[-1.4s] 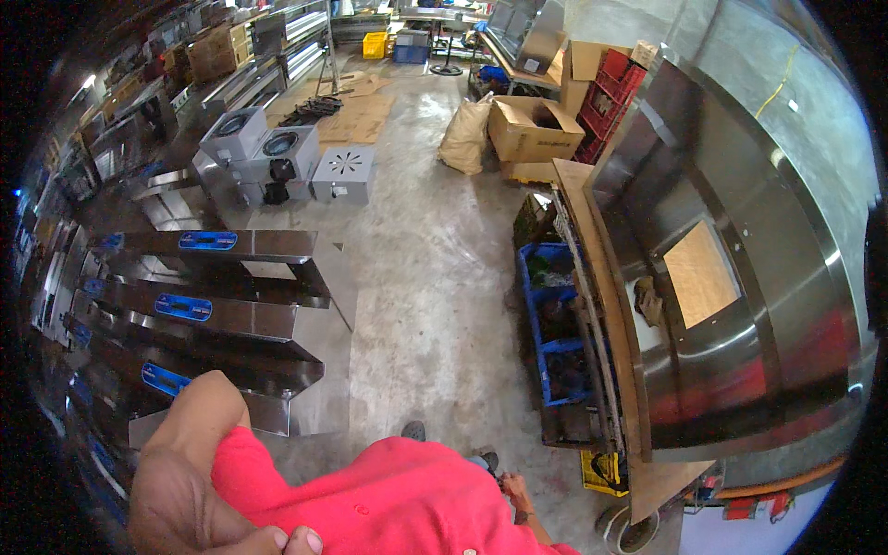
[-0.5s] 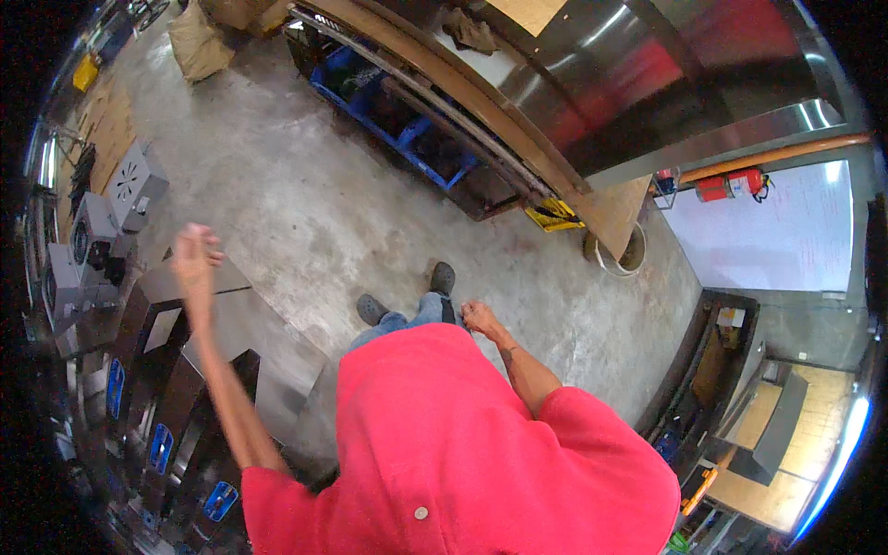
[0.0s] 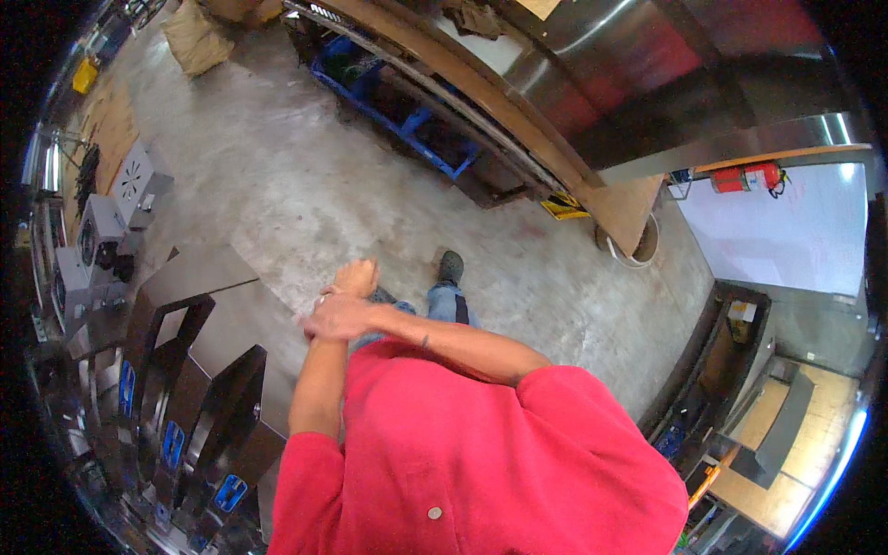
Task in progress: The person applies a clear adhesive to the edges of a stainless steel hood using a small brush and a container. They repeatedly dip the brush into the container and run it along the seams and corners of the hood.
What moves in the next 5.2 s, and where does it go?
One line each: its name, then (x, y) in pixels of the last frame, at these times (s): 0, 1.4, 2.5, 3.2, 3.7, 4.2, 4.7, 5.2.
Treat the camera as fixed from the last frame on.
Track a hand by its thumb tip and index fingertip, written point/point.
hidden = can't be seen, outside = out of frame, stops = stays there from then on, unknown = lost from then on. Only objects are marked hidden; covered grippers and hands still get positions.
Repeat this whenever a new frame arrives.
small clear container with red label: hidden hidden hidden hidden (433, 219) (391, 195) (258, 116) (227, 71)
thin wooden applicator brush: hidden hidden hidden hidden hidden hidden (268, 84) (216, 41)
left hand: (374, 272)/(369, 269) (537, 273)/(535, 275) (427, 357)/(403, 368) (425, 351)/(400, 362) (436, 279)/(407, 266) (405, 218)/(379, 189) (278, 123)/(250, 105) (242, 77)/(220, 59)
right hand: (305, 332)/(309, 327) (440, 281)/(438, 276) (495, 218)/(499, 211) (476, 218)/(477, 213) (436, 243)/(416, 224) (405, 208)/(364, 149) (279, 81)/(292, 49) (217, 45)/(217, 41)

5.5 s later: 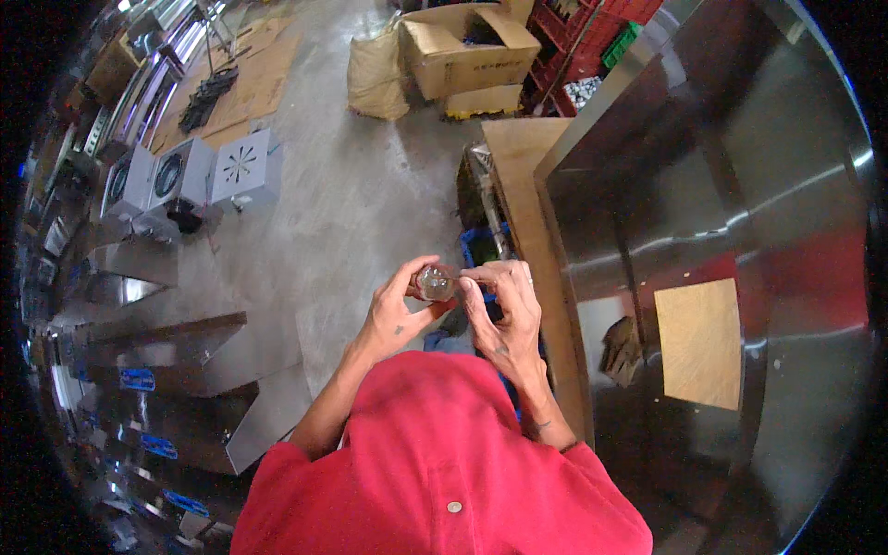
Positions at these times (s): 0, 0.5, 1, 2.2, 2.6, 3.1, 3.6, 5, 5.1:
small clear container with red label: (437, 282) (493, 209) (496, 163) (482, 180) (480, 183) (478, 186) (478, 188) (495, 137) (495, 135)
thin wooden applicator brush: (459, 277) (520, 199) (515, 144) hidden hidden hidden hidden (513, 118) (514, 116)
left hand: (445, 303)/(434, 256) (498, 232)/(495, 184) (493, 185)/(502, 141) (490, 200)/(490, 167) (487, 202)/(487, 170) (486, 204)/(486, 171) (486, 206)/(486, 174) (503, 162)/(501, 111) (503, 161)/(500, 109)
right hand: (466, 285)/(468, 277) (523, 205)/(527, 198) (514, 154)/(520, 144) unknown

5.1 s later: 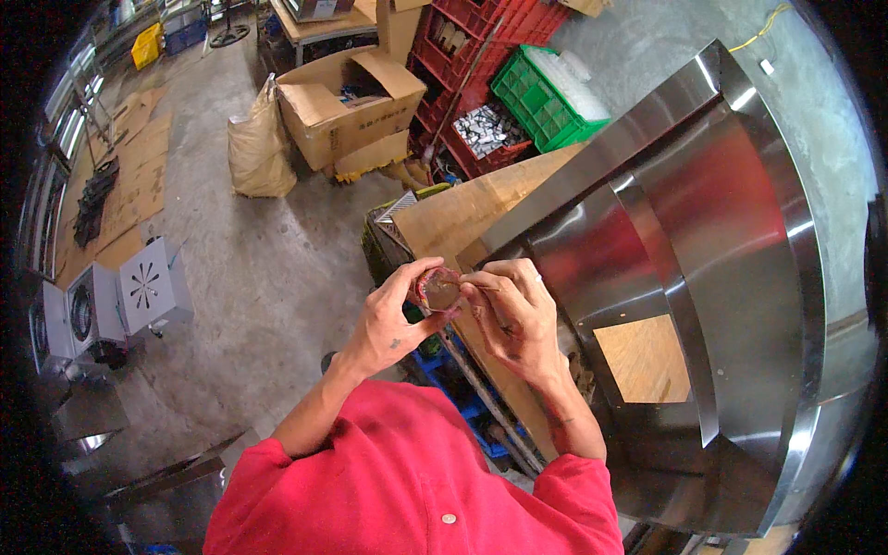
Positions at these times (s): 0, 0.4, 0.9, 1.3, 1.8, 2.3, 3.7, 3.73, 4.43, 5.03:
small clear container with red label: (438, 290) (438, 288) (421, 283) (428, 300) (424, 299) (421, 300) (424, 307) (423, 307) (439, 289) (428, 285)
thin wooden applicator brush: (465, 284) (461, 282) (645, 148) (739, 38) (732, 46) (731, 45) (743, 63) (741, 66) (466, 284) (655, 130)
left hand: (453, 315)/(438, 259) (450, 312)/(435, 259) (444, 307)/(424, 256) (445, 321)/(428, 274) (439, 321)/(423, 274) (437, 321)/(421, 275) (440, 329)/(424, 282) (440, 326)/(423, 279) (451, 313)/(439, 257) (448, 308)/(428, 258)
right hand: (468, 295)/(467, 278) (469, 293)/(467, 277) (650, 163)/(661, 149) (749, 42)/(754, 44) (741, 43)/(748, 54) (738, 41)/(747, 51) (752, 66)/(758, 69) (743, 68)/(751, 71) (467, 296)/(475, 278) (672, 143)/(691, 143)

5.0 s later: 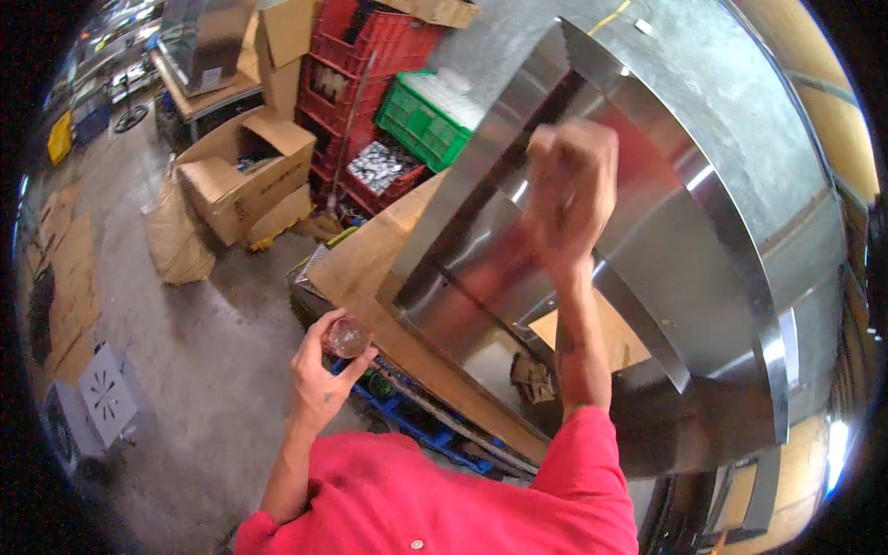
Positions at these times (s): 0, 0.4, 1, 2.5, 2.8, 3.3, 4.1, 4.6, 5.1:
small clear container with red label: (347, 337) (354, 347) (351, 347) (349, 343) (358, 338) (366, 344) (364, 349) stops
thin wooden applicator brush: (512, 138) (593, 36) (592, 38) (599, 46) (410, 279) (382, 335) (601, 41) (591, 46) (591, 48)
left hand: (371, 353)/(341, 313) (376, 364)/(347, 323) (375, 363)/(346, 326) (371, 358)/(344, 321) (374, 357)/(348, 313) (389, 362)/(356, 316) (385, 365)/(358, 324) stops
right hand: (530, 147)/(547, 141) (605, 33)/(615, 36) (600, 34)/(610, 36) (608, 48)/(618, 52) (418, 276)/(425, 263) (388, 342)/(385, 326) (612, 38)/(622, 40) (601, 42)/(609, 40) (600, 43)/(609, 43)

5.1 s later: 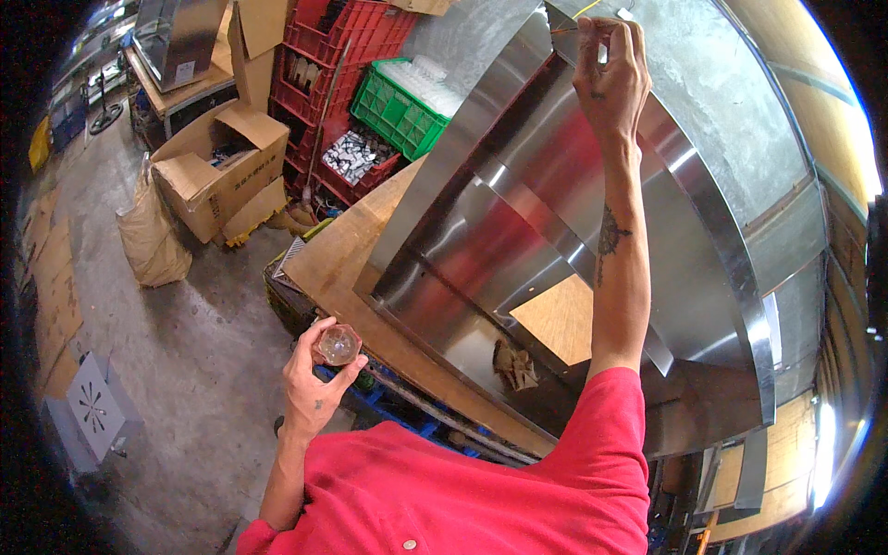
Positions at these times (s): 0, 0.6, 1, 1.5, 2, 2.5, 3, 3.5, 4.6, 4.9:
thin wooden applicator brush: (572, 31) (585, 34) (387, 291) (370, 330) (592, 33) (574, 36) (572, 37) (572, 36) (367, 340) (389, 323)
right hand: (581, 25)/(590, 26) (597, 35)/(607, 36) (401, 287)/(404, 274) (378, 330)/(377, 319) (602, 34)/(615, 37) (584, 31)/(595, 31) (583, 34)/(591, 28) (580, 31)/(592, 30) (378, 338)/(374, 330) (394, 320)/(398, 306)

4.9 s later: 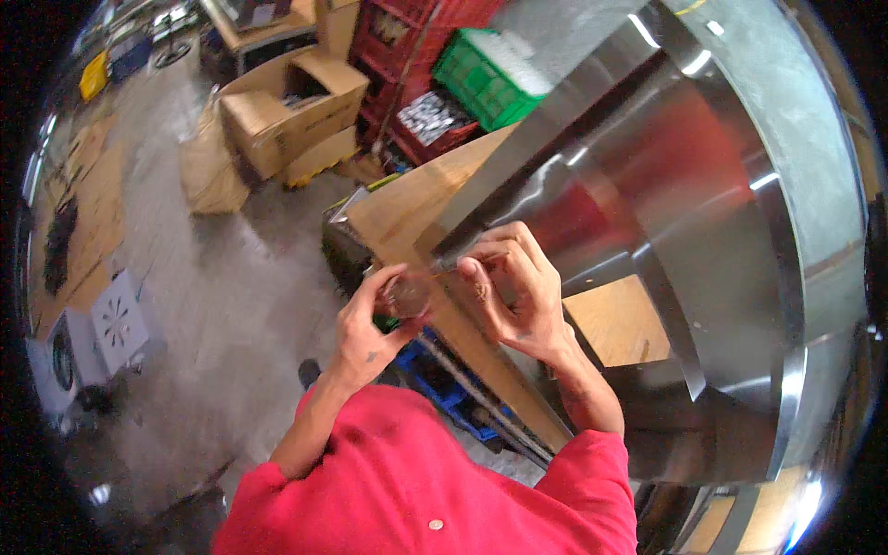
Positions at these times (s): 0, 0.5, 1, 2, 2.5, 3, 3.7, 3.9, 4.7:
small clear container with red label: (404, 296) (393, 296) (392, 297) (392, 296) (392, 296) (392, 296) (384, 295) (407, 290) (403, 255)
thin wooden applicator brush: (455, 269) (681, 32) (670, 36) (670, 37) (670, 37) (670, 39) hidden hidden (467, 235)
left hand: (422, 318)/(397, 268) (414, 314)/(388, 270) (414, 316)/(388, 272) (413, 316)/(387, 272) (412, 315)/(388, 273) (413, 315)/(388, 271) (417, 316)/(391, 270) (430, 312)/(407, 263) (425, 273)/(393, 225)
right hand: (461, 267)/(468, 254) (693, 32)/(701, 34) (679, 33)/(688, 32) (680, 35)/(687, 32) (678, 31)/(686, 30) (681, 36)/(685, 31) (690, 56)/(698, 41) (657, 143)/(675, 119) (490, 232)/(489, 230)

